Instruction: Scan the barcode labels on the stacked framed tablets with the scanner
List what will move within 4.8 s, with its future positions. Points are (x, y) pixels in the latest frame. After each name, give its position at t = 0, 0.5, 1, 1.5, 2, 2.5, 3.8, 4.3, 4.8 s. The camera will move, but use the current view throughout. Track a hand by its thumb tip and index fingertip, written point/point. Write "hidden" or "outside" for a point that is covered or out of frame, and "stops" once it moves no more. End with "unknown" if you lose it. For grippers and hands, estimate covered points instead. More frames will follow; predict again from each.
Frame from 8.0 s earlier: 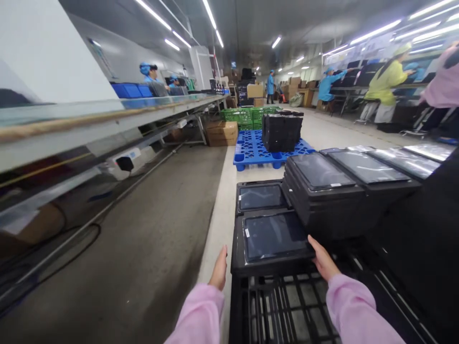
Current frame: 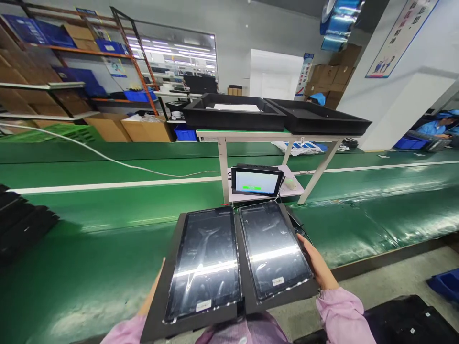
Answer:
stack of tablets on black foam trays: (237, 263) (254, 258) (267, 255) (266, 247) (268, 243) (271, 238) (264, 240) (270, 239) (275, 239)

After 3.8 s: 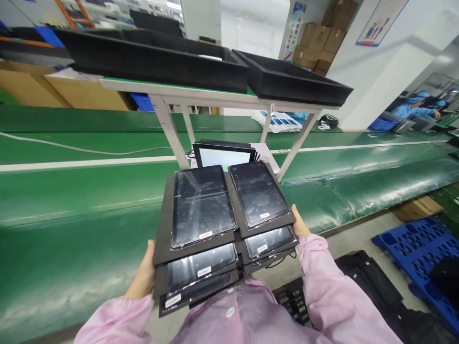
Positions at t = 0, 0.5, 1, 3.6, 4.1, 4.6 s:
stack of tablets on black foam trays: (229, 225) (236, 223) (242, 222) (243, 217) (245, 213) (245, 213)
black handheld barcode scanner: hidden hidden hidden hidden (292, 216) (337, 216)

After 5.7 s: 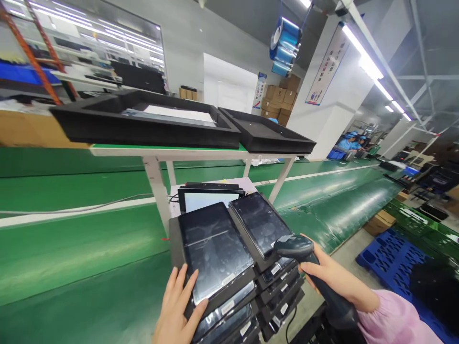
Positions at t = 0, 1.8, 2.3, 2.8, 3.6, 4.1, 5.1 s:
black handheld barcode scanner: (310, 264) hidden hidden (276, 319) (284, 334) (320, 295) (333, 306)
left hand: (199, 297)/(199, 273) (218, 187)/(221, 177) (221, 189)/(224, 172) (204, 287)/(212, 254) (199, 301)/(203, 272) (196, 300)/(201, 274) (191, 300)/(199, 274)

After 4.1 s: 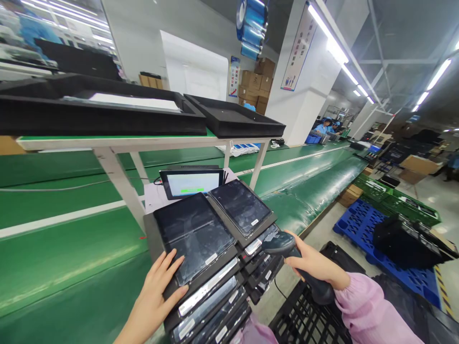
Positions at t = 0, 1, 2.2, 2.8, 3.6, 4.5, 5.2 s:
black handheld barcode scanner: (290, 252) (302, 259) (237, 318) outside (263, 323) (291, 266) (292, 264)
right hand: (288, 260)/(282, 231) (301, 266)/(293, 238) (247, 343)/(236, 286) outside/(231, 302) outside/(261, 289) (294, 279)/(288, 249) (295, 275)/(288, 247)

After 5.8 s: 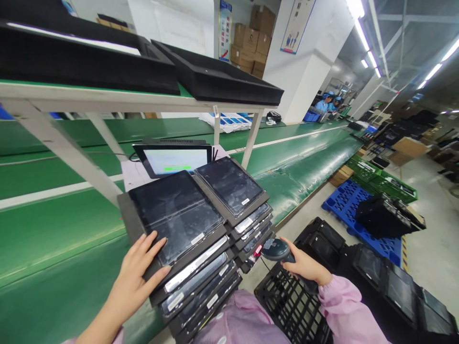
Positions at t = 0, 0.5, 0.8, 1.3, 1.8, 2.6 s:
black handheld barcode scanner: (281, 253) (275, 273) (236, 321) (236, 335) (282, 269) hidden
left hand: (164, 264)/(166, 239) (167, 261)/(167, 238) (168, 263)/(167, 239) (169, 262)/(169, 238) (167, 262)/(168, 238) (146, 249)/(137, 238)
right hand: (286, 266)/(279, 238) (279, 289)/(272, 253) outside/(240, 292) outside/(242, 298) (275, 269)/(279, 255) unknown

